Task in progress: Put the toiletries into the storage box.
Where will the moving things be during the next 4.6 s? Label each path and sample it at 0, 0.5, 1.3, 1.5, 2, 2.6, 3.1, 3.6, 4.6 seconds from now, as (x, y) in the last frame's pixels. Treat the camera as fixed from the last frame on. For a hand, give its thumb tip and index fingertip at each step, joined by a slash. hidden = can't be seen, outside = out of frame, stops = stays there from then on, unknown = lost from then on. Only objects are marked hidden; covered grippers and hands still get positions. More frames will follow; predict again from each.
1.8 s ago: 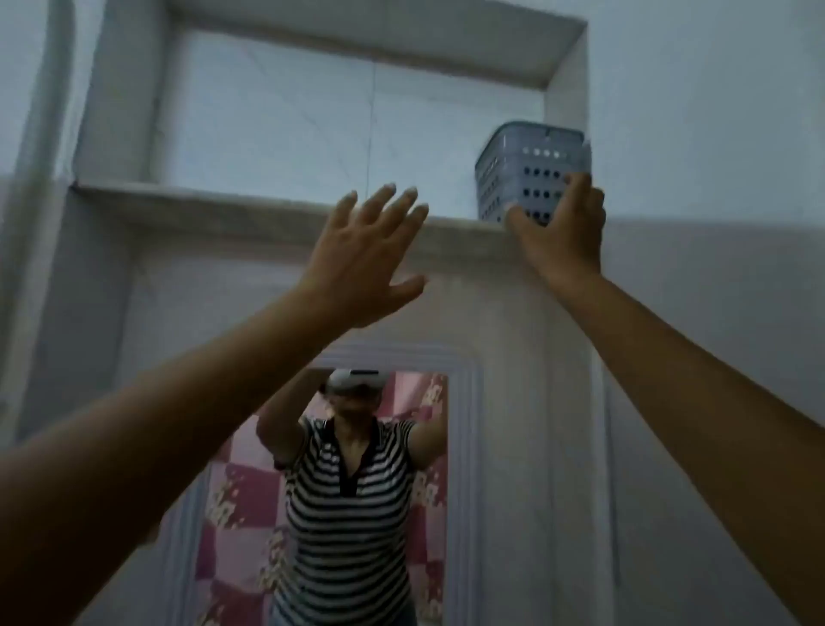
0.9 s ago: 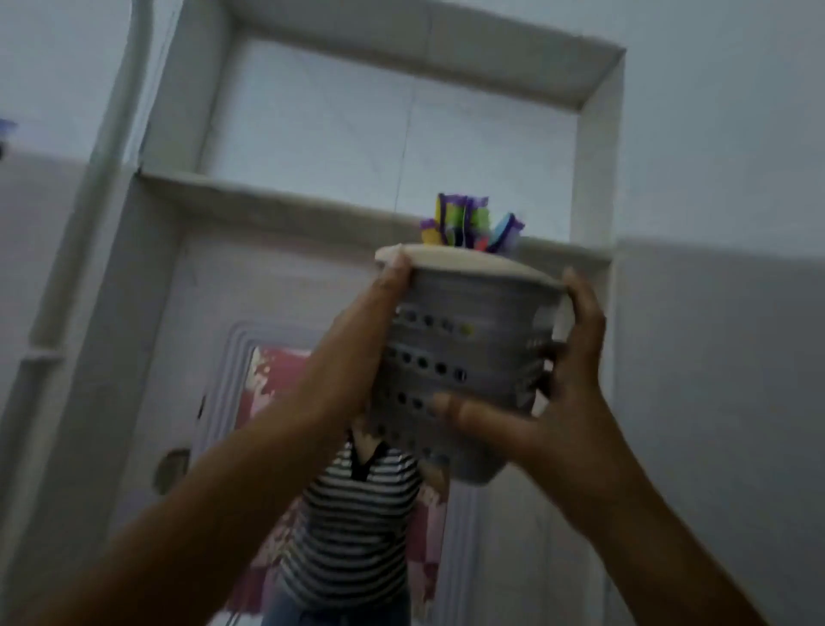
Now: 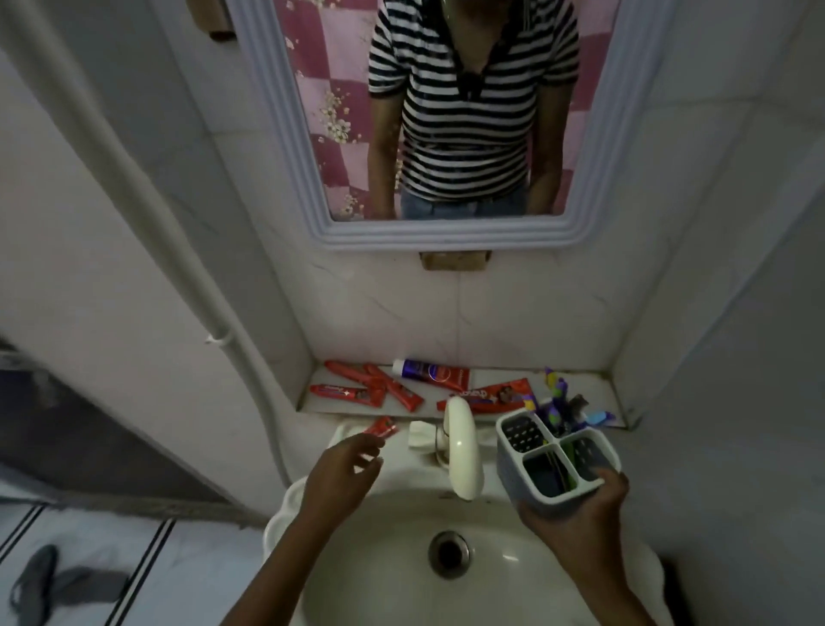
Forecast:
red and purple toothpaste tube: (432, 374) (455, 370) (519, 325) (538, 383) (531, 418) stops
large red toothpaste tube: (490, 396) (490, 396) (490, 396) (490, 396) (490, 397) (483, 317) (605, 434) (575, 442) (577, 443)
long slim red toothpaste tube: (379, 430) (379, 430) (379, 430) (379, 430) (379, 430) (379, 430) (379, 430) (383, 433) (540, 475)
left hand: (380, 459)/(384, 444) (410, 401)/(424, 387) (505, 341)/(505, 329) (526, 398)/(518, 388) (476, 409)/(475, 385) (482, 316)/(475, 322) (597, 430)/(586, 420) (377, 451)/(365, 438) (475, 367)/(474, 365)
right hand: (512, 512)/(576, 450) (509, 505)/(584, 446) (505, 496)/(584, 441) (505, 499)/(589, 440) (507, 496)/(586, 447) (504, 497)/(582, 447) (508, 492)/(605, 448) (505, 505)/(601, 455) (507, 504)/(603, 450)

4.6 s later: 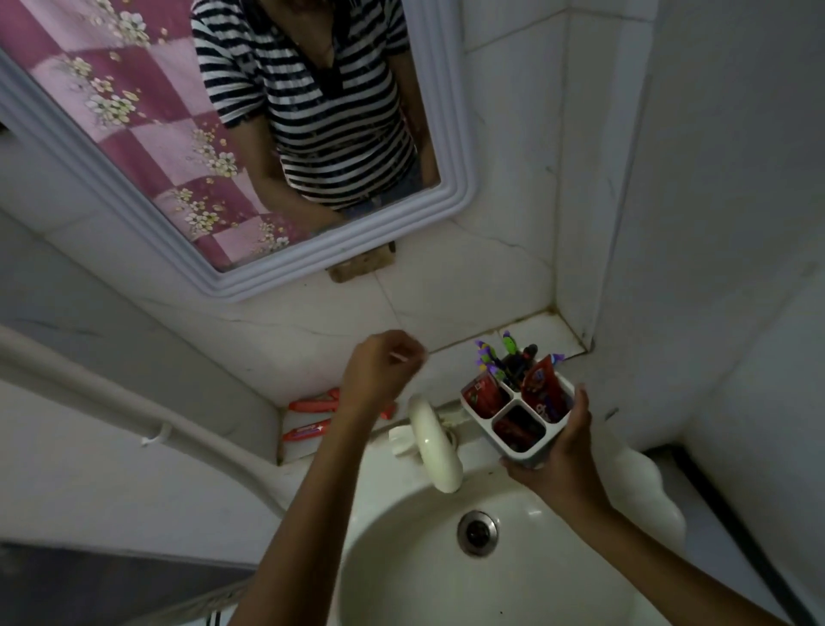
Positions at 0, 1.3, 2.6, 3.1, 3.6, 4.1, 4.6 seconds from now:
small red toothpaste tube: (383, 409) (553, 388) (558, 397) stops
small red toothpaste tube: (308, 430) (308, 430) (443, 335) (492, 385) hidden hidden hidden
small orange-red toothpaste tube: (314, 404) (314, 404) (314, 404) (314, 404) (342, 399) (427, 335) (481, 390)
left hand: (422, 359)/(421, 357) (540, 370)/(538, 351) (458, 348)/(439, 325) (486, 389)/(479, 366) (327, 423)/(330, 403) (437, 343)/(424, 327) (500, 401)/(478, 381)
right hand: (503, 471)/(568, 386) (493, 462)/(560, 385) (503, 470)/(567, 359) (501, 470)/(568, 366) (495, 469)/(570, 367) (489, 464)/(569, 369) (495, 464)/(558, 372)

